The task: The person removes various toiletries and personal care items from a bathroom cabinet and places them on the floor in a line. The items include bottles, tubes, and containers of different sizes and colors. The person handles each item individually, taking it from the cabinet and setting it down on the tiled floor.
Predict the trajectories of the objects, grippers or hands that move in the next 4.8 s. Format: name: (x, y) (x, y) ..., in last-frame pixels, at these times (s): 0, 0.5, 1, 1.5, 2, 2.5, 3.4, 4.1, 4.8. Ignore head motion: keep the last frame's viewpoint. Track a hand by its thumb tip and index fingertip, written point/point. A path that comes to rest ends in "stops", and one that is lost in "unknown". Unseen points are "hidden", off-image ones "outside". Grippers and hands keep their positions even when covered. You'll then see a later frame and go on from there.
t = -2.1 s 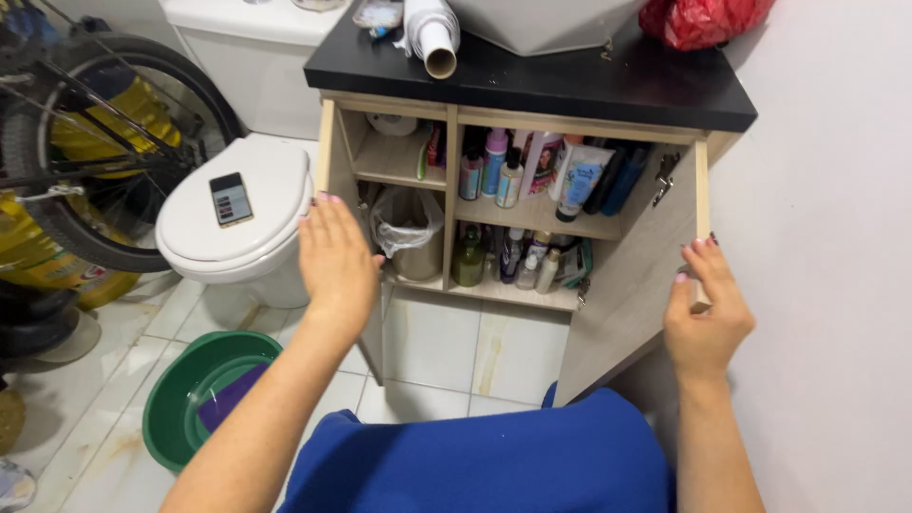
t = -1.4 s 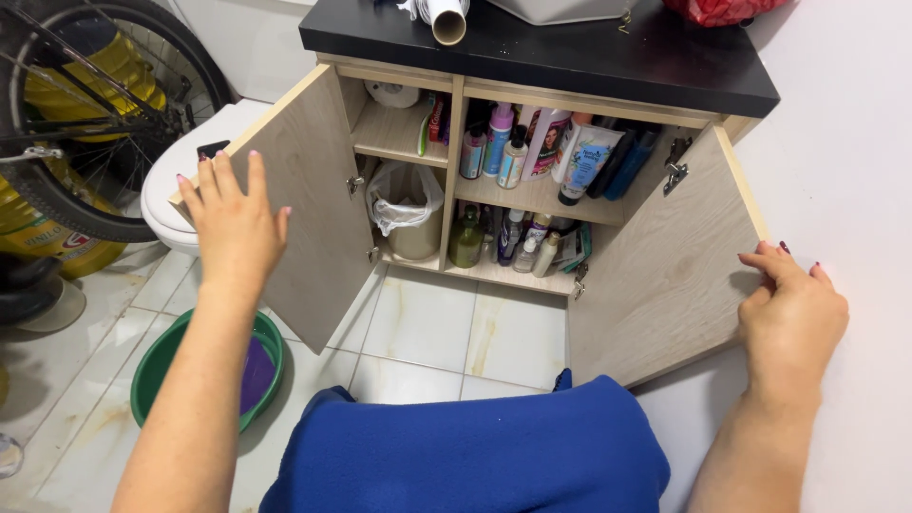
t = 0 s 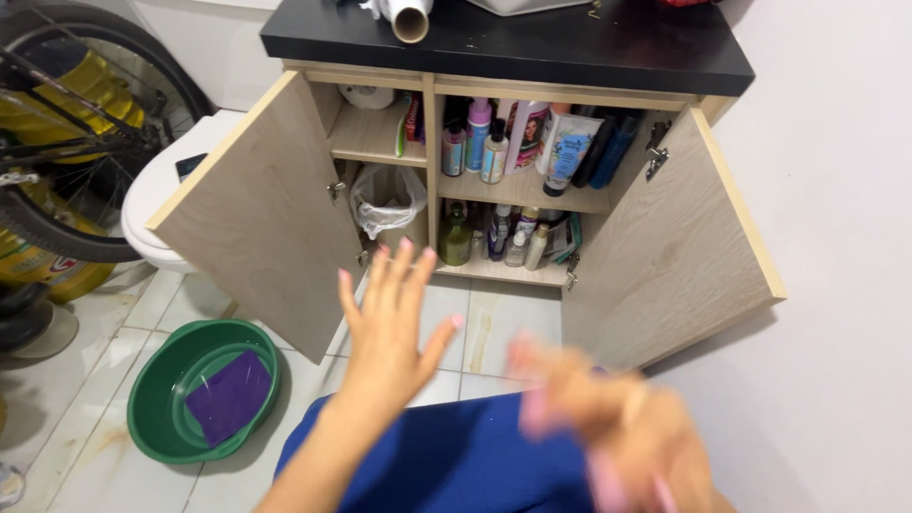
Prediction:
white and blue tube: (569, 152) (569, 152) (569, 152) (569, 152) (564, 158) (551, 156) (514, 242) (365, 325) (93, 512)
left hand: (457, 320)/(425, 253) (494, 355)/(472, 290) (505, 347)/(483, 283) (507, 279)/(489, 231) (524, 251)/(506, 210) (526, 236)/(509, 199) (506, 305)/(477, 261) (398, 371)/(362, 346) (144, 495)/(130, 497)

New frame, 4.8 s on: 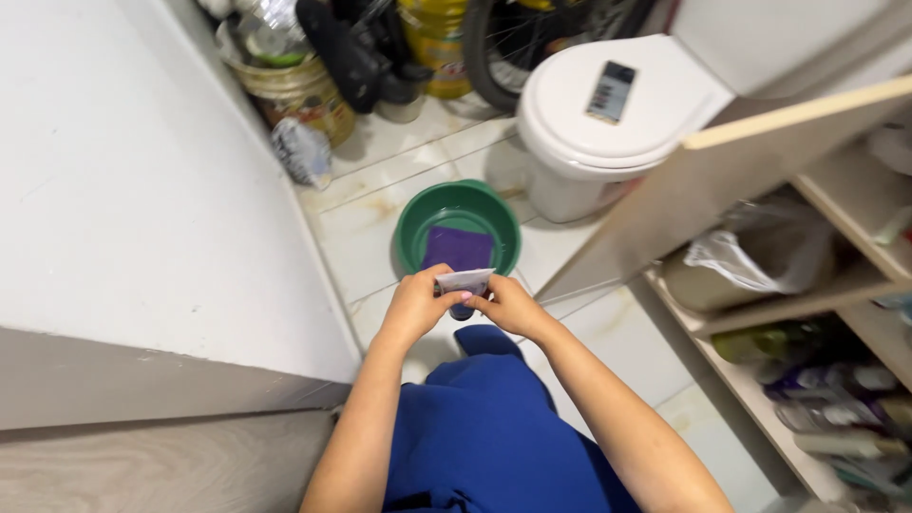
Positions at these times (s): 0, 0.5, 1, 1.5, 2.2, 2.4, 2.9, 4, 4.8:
white and blue tube: (463, 288) (395, 283) (378, 289) (369, 273) (337, 237) (329, 230) (321, 221) (364, 229) (364, 229)
green basin with purple cloth: (456, 235) (456, 235) (454, 235) (474, 215) (493, 207) stops
left hand: (468, 296)/(457, 286) (402, 294)/(396, 284) (383, 298)/(374, 292) (379, 283)/(368, 276) (339, 245)/(329, 241) (329, 235)/(316, 231) (322, 226)/(307, 225) (568, 265)/(567, 244) (873, 361)/(886, 339)
right hand: (462, 297)/(468, 288) (437, 298)/(436, 275) (453, 295)/(465, 290) (480, 272)/(491, 269) (488, 279)/(488, 261) (482, 290)/(480, 277) (471, 297)/(469, 283) (616, 352)/(613, 335) (833, 377)/(836, 370)

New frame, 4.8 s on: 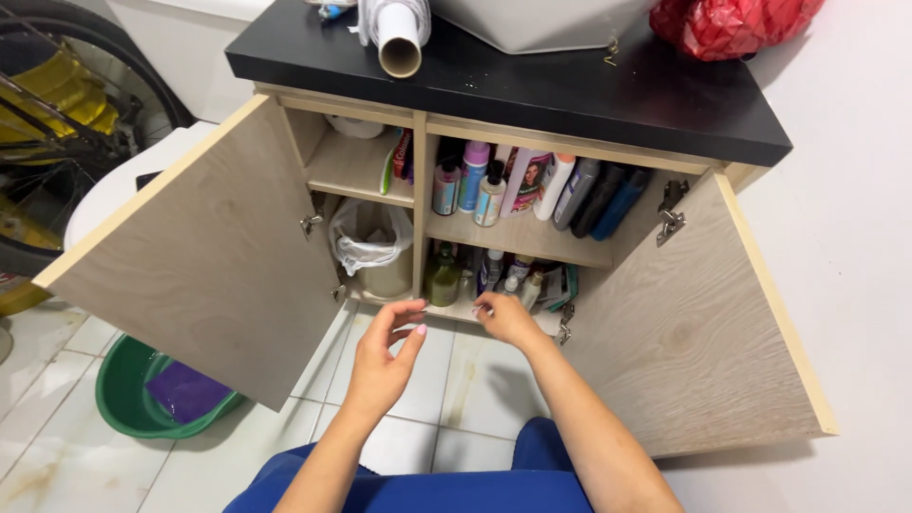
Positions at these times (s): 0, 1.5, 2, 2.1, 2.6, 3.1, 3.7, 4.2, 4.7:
beige bottle with black cap: (489, 195) (481, 181) (503, 231) (503, 256) (494, 322) (470, 334) (362, 393) (185, 498) outside
left hand: (422, 329)/(419, 306) (490, 286)/(487, 267) (492, 298)/(484, 276) (493, 306)/(481, 277) (493, 351)/(476, 319) (481, 355)/(465, 318) (390, 407)/(374, 363) (267, 475)/(225, 435) outside/(115, 502)
right hand: (476, 313)/(477, 304) (468, 190)/(492, 166) (487, 237)/(512, 215) (487, 260)/(509, 237) (473, 335)/(490, 314) (465, 352)/(468, 318) (382, 406)/(378, 358) (283, 492)/(272, 422) (261, 504)/(245, 467)

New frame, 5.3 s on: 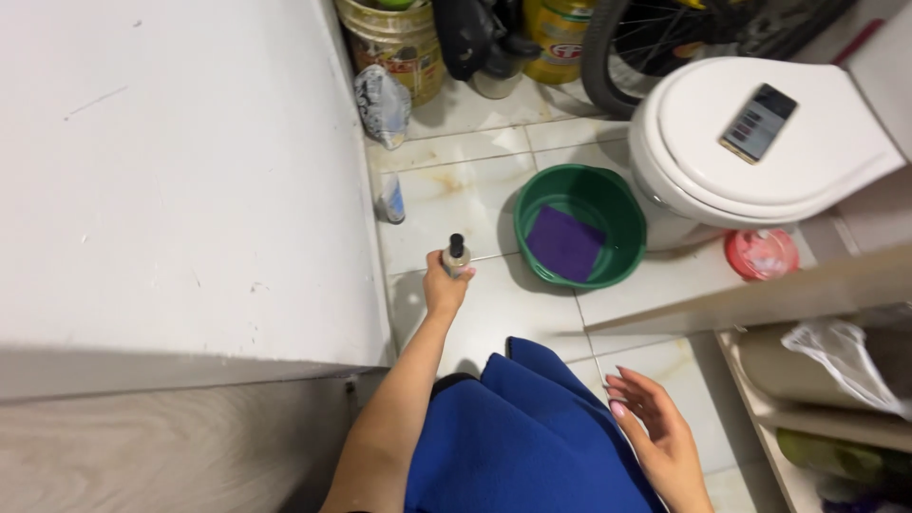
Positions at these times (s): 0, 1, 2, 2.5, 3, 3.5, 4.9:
beige bottle with black cap: (455, 258) (404, 239) (427, 250) stops
left hand: (472, 270)/(445, 254) (420, 239)/(385, 229) outside outside outside outside outside
right hand: (615, 409)/(621, 372) (603, 404)/(607, 371) outside outside outside outside outside

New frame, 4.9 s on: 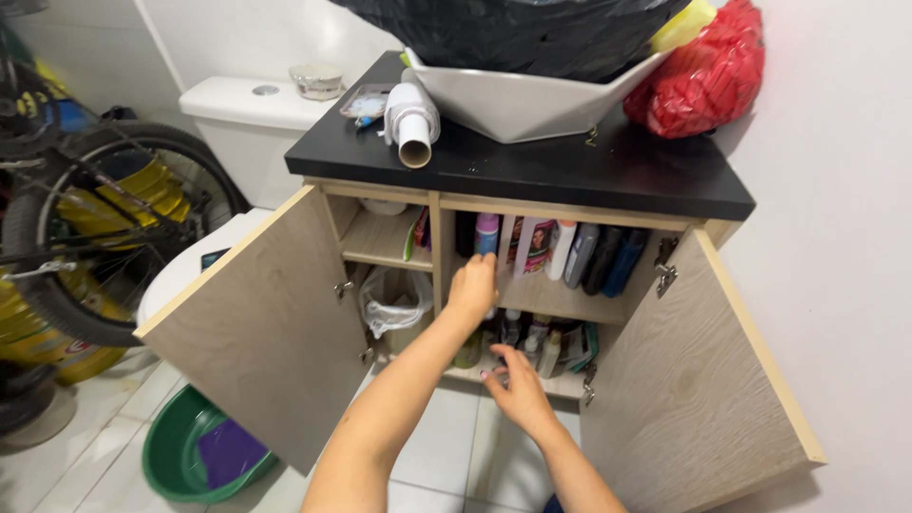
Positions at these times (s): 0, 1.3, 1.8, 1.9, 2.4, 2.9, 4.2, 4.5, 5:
pink bottle with black cap: (482, 295) (384, 466) (325, 483) (290, 495) outside outside outside outside outside
left hand: (487, 278)/(489, 269) (410, 491)/(378, 447) (347, 512)/(314, 472) outside/(284, 485) outside outside outside outside outside
right hand: (486, 378)/(493, 350) (391, 493)/(388, 449) outside/(329, 477) outside/(300, 493) outside outside outside outside outside

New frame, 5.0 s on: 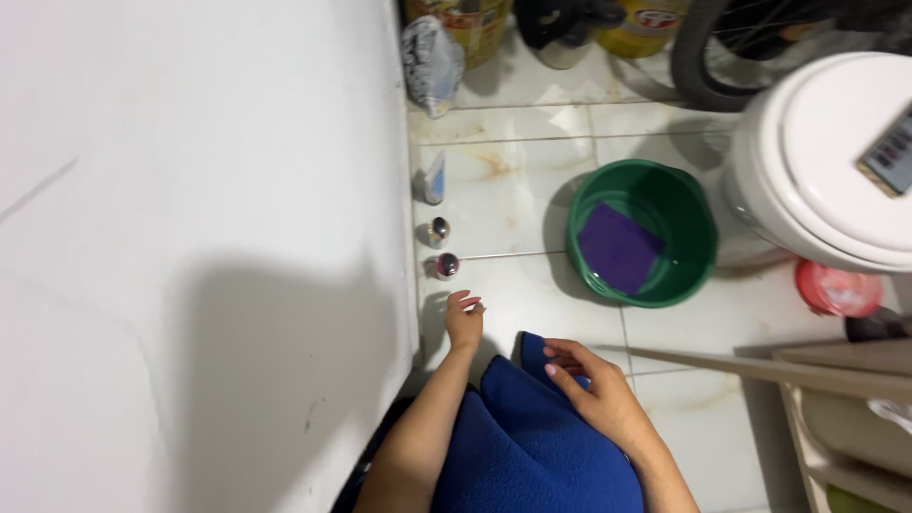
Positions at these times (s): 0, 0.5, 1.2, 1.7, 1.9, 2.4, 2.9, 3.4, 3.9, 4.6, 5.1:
left hand: (477, 305)/(468, 293) (604, 329)/(606, 320) outside outside outside outside outside outside outside outside outside
right hand: (549, 370)/(546, 344) (687, 465)/(693, 428) outside outside outside outside outside outside outside outside outside

